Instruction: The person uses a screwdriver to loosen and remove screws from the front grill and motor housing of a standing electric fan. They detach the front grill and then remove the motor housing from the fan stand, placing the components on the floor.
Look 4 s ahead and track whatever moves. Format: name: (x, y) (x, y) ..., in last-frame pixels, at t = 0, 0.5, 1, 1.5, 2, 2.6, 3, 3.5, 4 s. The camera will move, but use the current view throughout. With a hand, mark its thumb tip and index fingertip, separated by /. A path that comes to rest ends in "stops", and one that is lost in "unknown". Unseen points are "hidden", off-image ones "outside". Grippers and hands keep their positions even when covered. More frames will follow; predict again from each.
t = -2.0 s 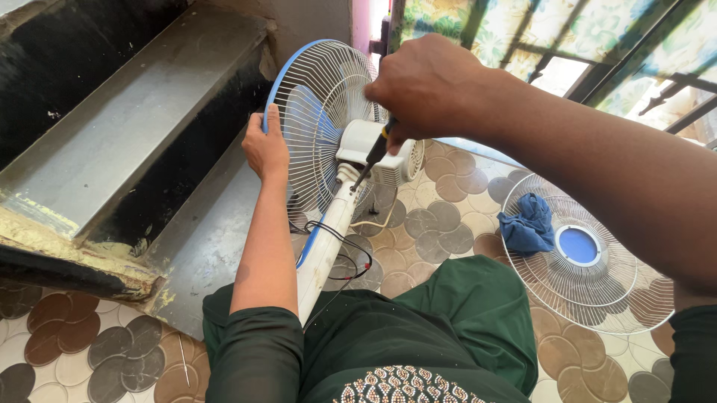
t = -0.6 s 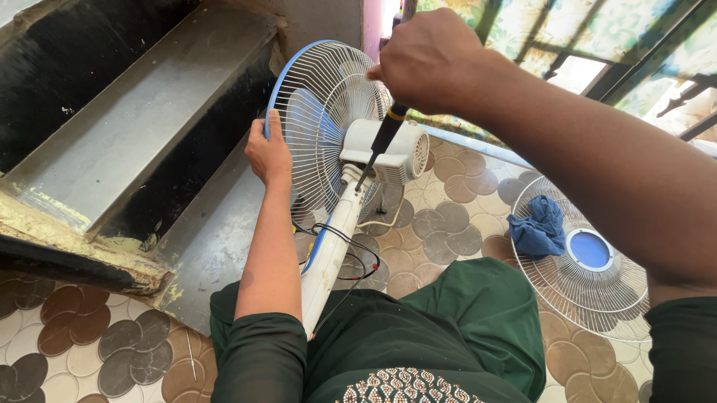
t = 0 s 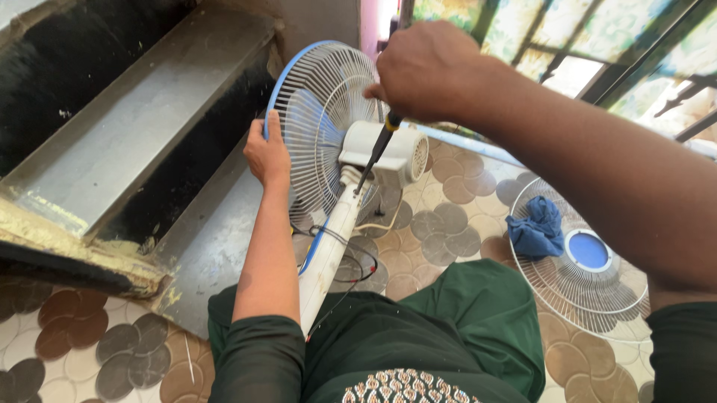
black and yellow screwdriver: (392, 123) (381, 138) (390, 130) (380, 136) (369, 136) (384, 131) (391, 127) (389, 126) (378, 129)
right hand: (373, 106)/(417, 90) (351, 129)/(374, 88) (379, 131)/(405, 77) (367, 137)/(391, 86) (357, 131)/(362, 72) (365, 100)/(387, 75) (372, 112)/(419, 89) (378, 119)/(390, 64) (357, 114)/(394, 82)

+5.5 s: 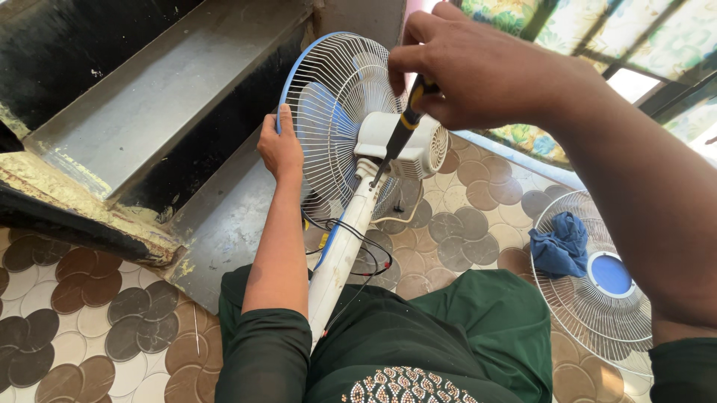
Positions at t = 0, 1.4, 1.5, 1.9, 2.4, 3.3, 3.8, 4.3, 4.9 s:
black and yellow screwdriver: (410, 116) (399, 111) (394, 110) (387, 111) (402, 99) (403, 101) (413, 107) (423, 111) (411, 110)
left hand: (283, 106)/(291, 125) (288, 101)/(294, 122) (288, 101)/(295, 122) (290, 96)/(295, 117) (298, 91)/(301, 113) stops
right hand: (414, 109)/(398, 90) (373, 97)/(426, 51) (373, 93)/(425, 44) (401, 99)/(418, 17) (379, 82)/(423, 47) (377, 122)/(403, 109) (400, 135)/(404, 99) (391, 128)/(409, 109) (389, 132)/(399, 126)

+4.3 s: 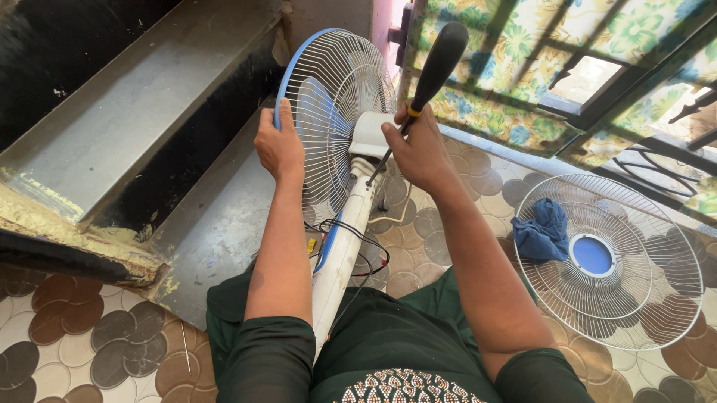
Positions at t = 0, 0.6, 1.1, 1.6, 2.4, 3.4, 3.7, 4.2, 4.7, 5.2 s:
black and yellow screwdriver: (413, 111) (401, 110) (433, 112) (432, 113) (433, 115) (401, 121) (395, 126) (413, 123) (422, 120) (429, 124)
left hand: (283, 100)/(289, 122) (284, 100)/(288, 122) (282, 101)/(288, 123) (281, 103)/(288, 125) (281, 103)/(288, 126) (268, 123)/(279, 143) stops
right hand: (383, 129)/(399, 110) (381, 134)/(390, 127) (408, 133)/(416, 126) (407, 135)/(415, 125) (407, 137)/(415, 126) (384, 145)/(402, 114) (378, 143)/(383, 131) (396, 141)/(406, 116) (392, 134)/(423, 111) (415, 144)/(421, 103)

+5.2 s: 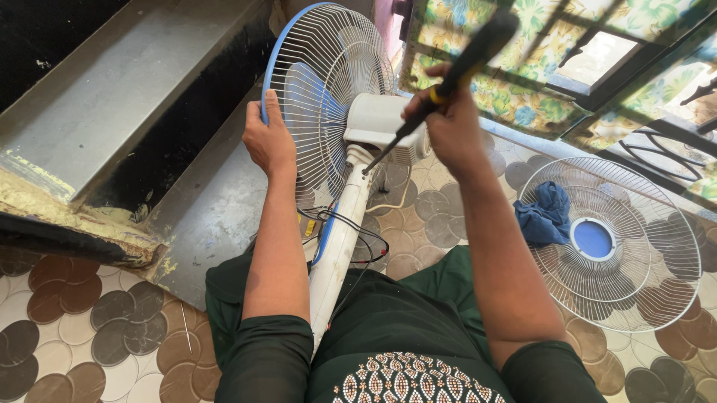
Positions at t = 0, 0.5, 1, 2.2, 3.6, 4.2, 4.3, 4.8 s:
black and yellow screwdriver: (437, 96) (409, 101) (439, 95) (413, 85) (435, 98) (417, 109) (422, 101) (436, 96)
right hand: (421, 118)/(429, 72) (383, 105)/(434, 77) (409, 114)/(433, 90) (409, 94)/(398, 93) (405, 114)/(438, 78) (392, 131)/(403, 107) (389, 120)/(413, 101) (409, 117)/(428, 87)

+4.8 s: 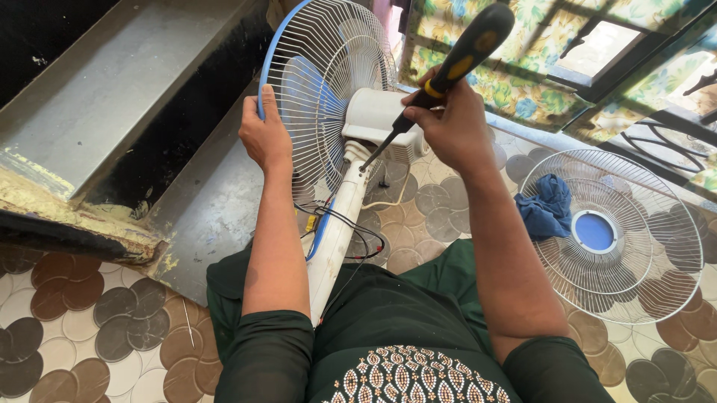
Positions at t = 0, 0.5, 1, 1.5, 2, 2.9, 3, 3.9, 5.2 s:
black and yellow screwdriver: (434, 90) (409, 87) (424, 98) (430, 99) (433, 94) (439, 89) (437, 89) (423, 90) (417, 81)
right hand: (407, 112)/(425, 80) (396, 104)/(400, 91) (398, 107)/(413, 107) (401, 107)/(414, 111) (406, 101)/(419, 100) (410, 94)/(424, 93) (409, 95)/(423, 94) (408, 112)/(420, 70) (396, 75)/(447, 46)

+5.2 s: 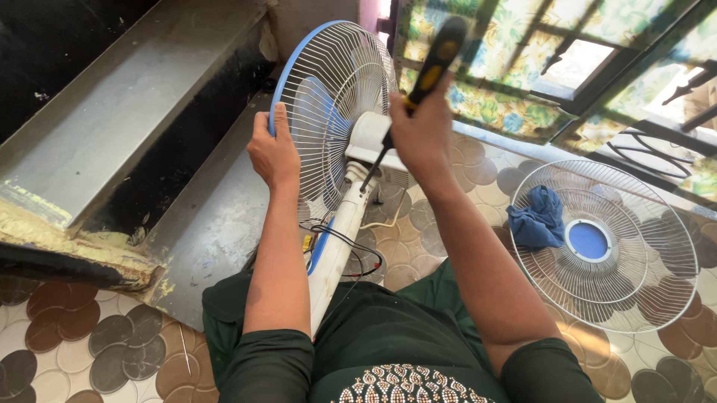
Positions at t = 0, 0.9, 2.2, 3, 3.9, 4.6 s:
white and blue standing fan: (348, 148) (354, 150) (370, 143) (437, 140) (395, 139) (373, 145)
black and yellow screwdriver: (411, 103) (499, 99) (425, 219) stops
left hand: (279, 105)/(284, 128) (280, 107)/(284, 128) (306, 93)/(302, 112) (415, 76)/(396, 92) (358, 75)/(345, 98) (313, 89)/(308, 115)
right hand: (391, 99)/(439, 71) (492, 83)/(490, 73) (497, 221)/(506, 207) (533, 234)/(537, 212) (465, 211)/(464, 204) (461, 205)/(456, 199)

